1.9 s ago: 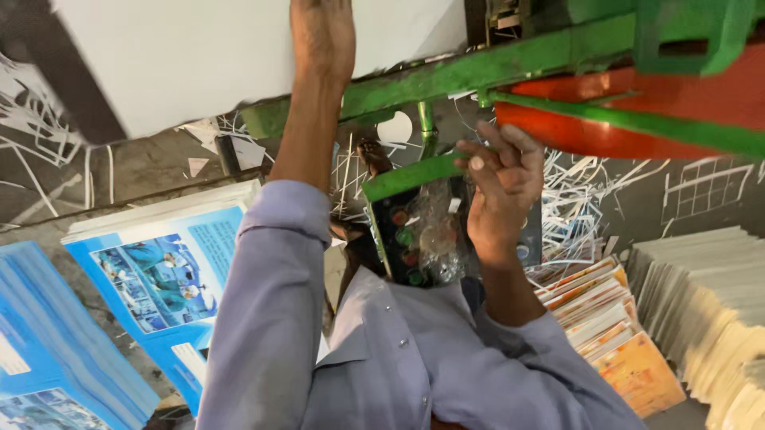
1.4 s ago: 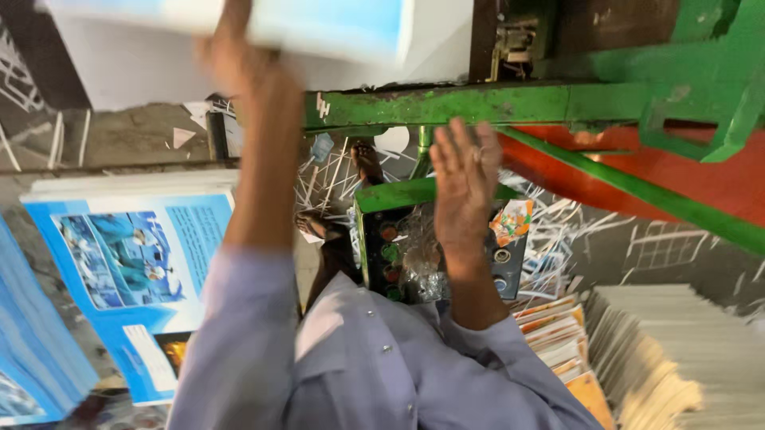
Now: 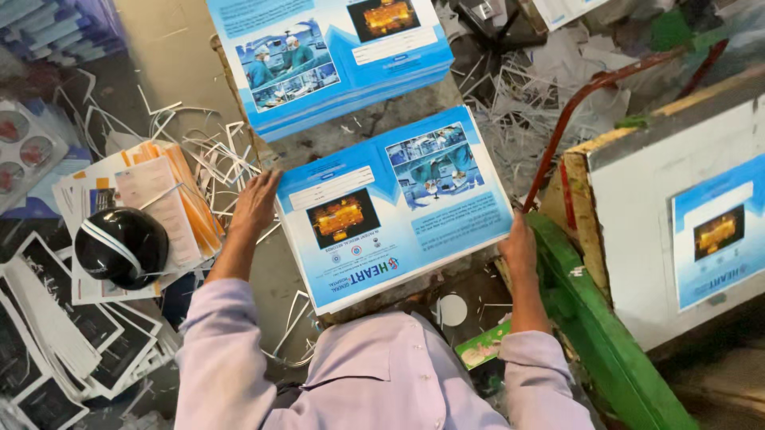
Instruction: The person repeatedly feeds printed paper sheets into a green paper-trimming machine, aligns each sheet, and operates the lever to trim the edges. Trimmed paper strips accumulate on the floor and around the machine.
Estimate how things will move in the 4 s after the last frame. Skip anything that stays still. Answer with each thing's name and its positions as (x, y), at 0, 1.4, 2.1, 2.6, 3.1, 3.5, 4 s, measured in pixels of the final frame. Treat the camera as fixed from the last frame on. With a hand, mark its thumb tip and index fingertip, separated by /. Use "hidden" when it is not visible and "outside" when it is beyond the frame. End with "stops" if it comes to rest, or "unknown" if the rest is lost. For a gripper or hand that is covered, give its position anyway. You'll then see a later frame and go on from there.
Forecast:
blue printed hospital folder sheet: (394, 209) (443, 198) (443, 198) (443, 198) hidden hidden hidden
blue printed hospital folder sheet: (723, 233) hidden hidden (566, 226) (377, 199) (381, 203) (383, 201)
left hand: (266, 195)/(275, 169) (641, 387)/(670, 390) unknown
right hand: (501, 234)/(514, 207) (584, 382)/(603, 391) (610, 419)/outside (584, 319)/(559, 309) (469, 225)/(519, 214) (476, 230)/(517, 208) (489, 232)/(505, 208)

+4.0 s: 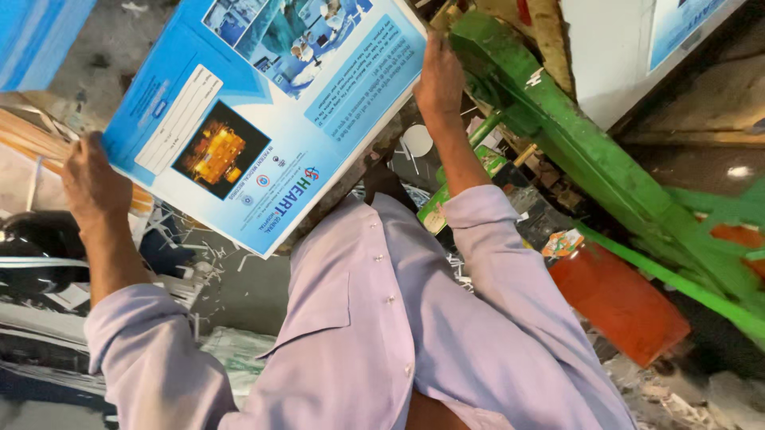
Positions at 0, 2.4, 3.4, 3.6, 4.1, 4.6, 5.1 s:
blue printed hospital folder sheet: (269, 107) (424, 66) hidden hidden hidden hidden hidden
blue printed hospital folder sheet: (693, 24) outside (248, 108) (258, 105) (257, 107) (273, 61) (273, 61)
left hand: (104, 160)/(103, 146) outside (172, 188)/(163, 178) (182, 186)/(177, 181) (89, 168)/(59, 132) (52, 160)/(35, 110) (477, 132)/(497, 121)
right hand: (423, 71)/(432, 30) (574, 192)/(571, 179) (423, 79)/(427, 17) (422, 64)/(429, 3) (414, 54)/(411, 10) (414, 83)/(434, 24) (474, 179)/(524, 153)

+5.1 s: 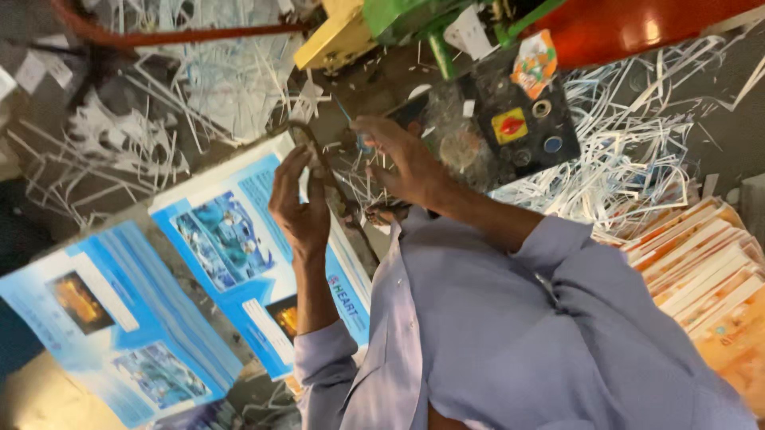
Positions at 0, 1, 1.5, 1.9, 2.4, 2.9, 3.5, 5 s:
blue printed hospital folder sheet: hidden hidden (262, 231) (286, 281) (286, 269) (277, 257) (255, 264) (255, 264)
right hand: (369, 173)/(356, 124) (470, 62)/(485, 32) (338, 102)/(346, 77) (285, 179)/(257, 142) (285, 143)/(247, 139) (293, 147)/(256, 138) (336, 187)/(314, 148) (440, 41)/(449, 16)

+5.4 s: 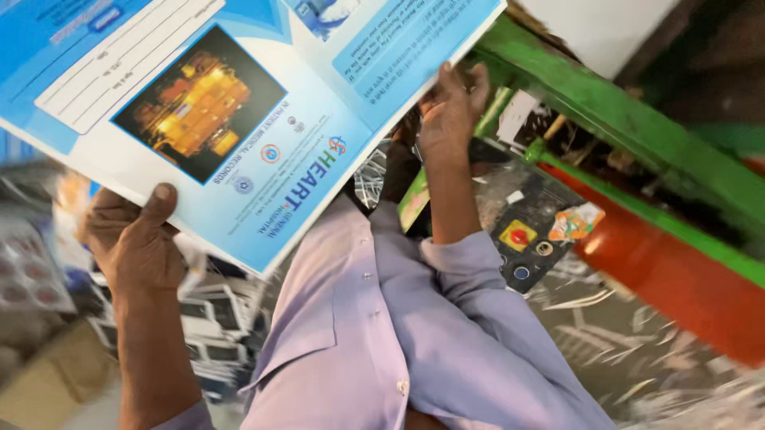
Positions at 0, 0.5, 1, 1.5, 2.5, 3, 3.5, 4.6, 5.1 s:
blue printed hospital folder sheet: (263, 84) (223, 139) (216, 140) (227, 134) (255, 66) (255, 66) (255, 66) hidden hidden
blue printed hospital folder sheet: hidden outside outside hidden hidden hidden hidden (217, 137) (223, 144)
left hand: (172, 182)/(157, 170) (191, 219)/(188, 217) (116, 207)/(84, 190) (112, 198)/(103, 179) (570, 170)/(597, 164) (687, 25)/(696, 2) unknown
right hand: (444, 62)/(473, 52) (338, 78)/(361, 4) (364, 42)/outside (380, 49)/outside (492, 197)/(530, 172) (552, 212)/(580, 203) (576, 180)/(591, 167) (364, 37)/outside (384, 24)/outside

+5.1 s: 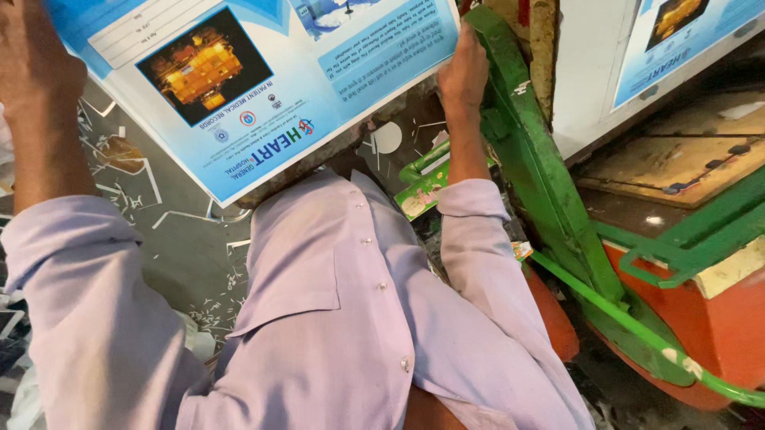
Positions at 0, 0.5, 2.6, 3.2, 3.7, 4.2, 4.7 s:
blue printed hospital folder sheet: (257, 54) (331, 23) (425, 40) hidden hidden hidden hidden
blue printed hospital folder sheet: (687, 36) hidden (569, 83) (278, 47) (267, 41) (275, 36) (290, 22)
left hand: (50, 48)/(40, 3) (40, 24)/outside (600, 15)/(588, 1) (148, 104)/(135, 89) (114, 85)/(69, 80) (47, 29)/outside outside
right hand: (444, 46)/(462, 13) (442, 101)/(476, 53) (563, 226)/(557, 203) (421, 77)/(476, 63) (464, 71)/(507, 12) (446, 32)/outside (446, 109)/(494, 64)

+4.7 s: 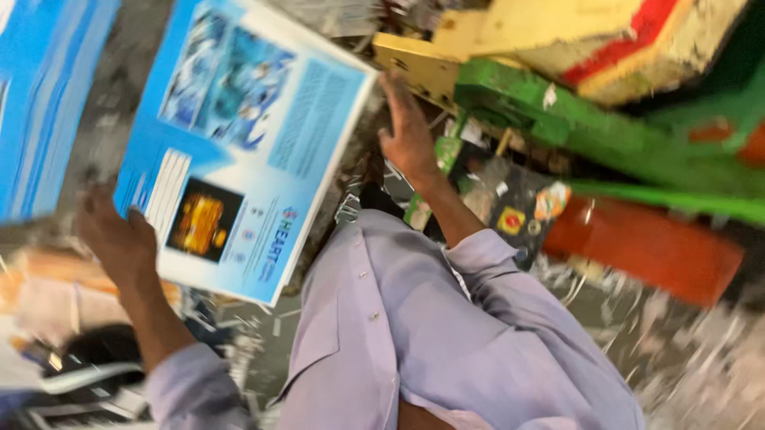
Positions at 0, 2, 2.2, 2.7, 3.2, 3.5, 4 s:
blue printed hospital folder sheet: (245, 149) (261, 132) (261, 132) hidden hidden hidden hidden
blue printed hospital folder sheet: hidden hidden (403, 92) (239, 175) (240, 183) (241, 163) (254, 147)
right hand: (384, 129)/(389, 74) (577, 110)/(559, 95) (516, 78)/(494, 70) (338, 100)/(385, 33) (368, 75)/(354, 35) (366, 117)/(360, 67) (374, 184)/(379, 143)

